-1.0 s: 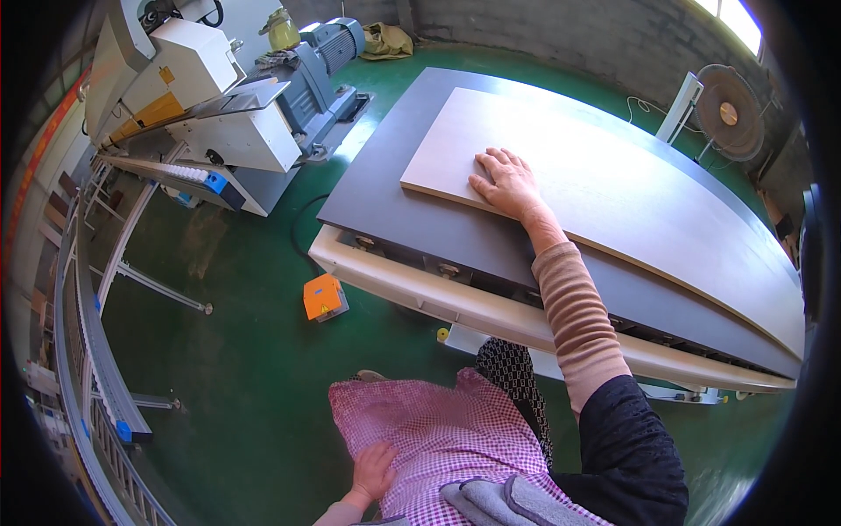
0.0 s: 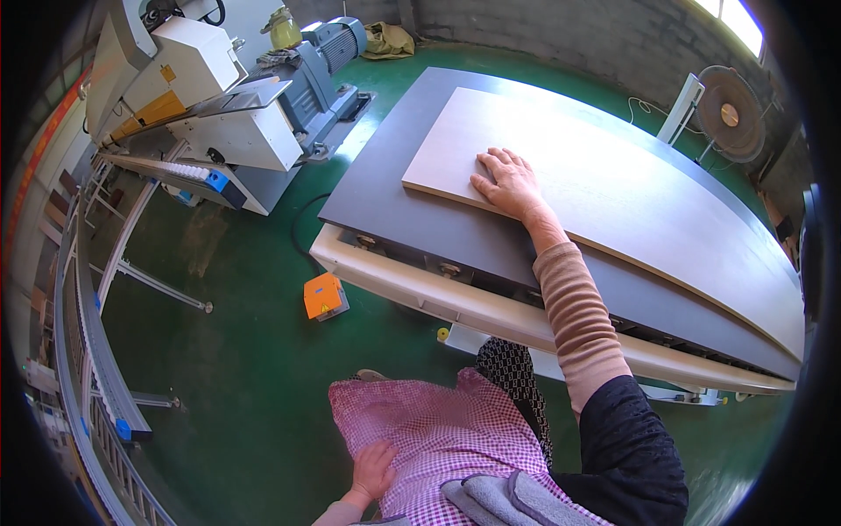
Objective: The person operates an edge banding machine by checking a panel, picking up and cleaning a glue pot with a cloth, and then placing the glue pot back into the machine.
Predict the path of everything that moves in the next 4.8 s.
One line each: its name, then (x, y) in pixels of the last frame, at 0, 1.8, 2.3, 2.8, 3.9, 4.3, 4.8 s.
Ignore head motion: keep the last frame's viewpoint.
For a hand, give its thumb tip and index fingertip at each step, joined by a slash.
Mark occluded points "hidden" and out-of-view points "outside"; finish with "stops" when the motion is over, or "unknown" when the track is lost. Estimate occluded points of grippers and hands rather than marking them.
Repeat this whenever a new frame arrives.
left hand: (398, 470)/(397, 449) (396, 470)/(397, 450) (395, 470)/(396, 450) (395, 469)/(395, 450) (451, 444)/(459, 423) outside outside

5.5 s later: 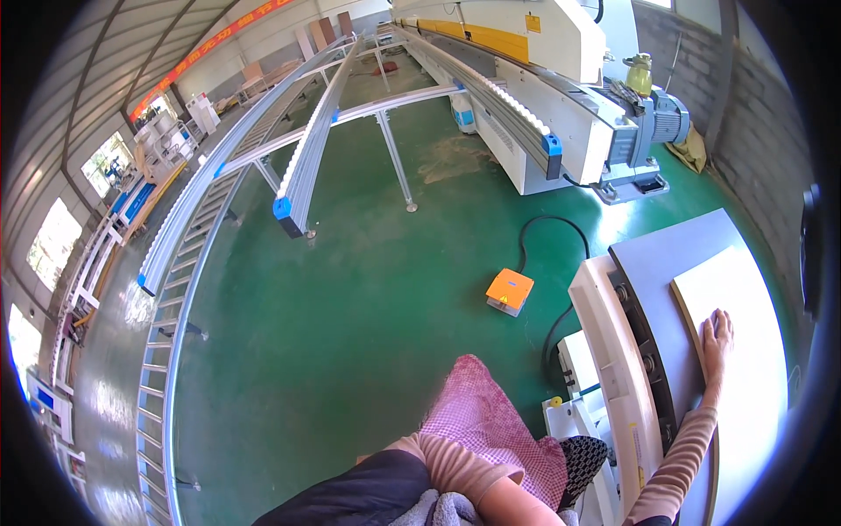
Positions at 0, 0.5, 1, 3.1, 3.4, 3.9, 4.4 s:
left hand: outside outside outside (504, 467)/(537, 439) (430, 460)/(455, 452) (439, 453)/(462, 442) unknown

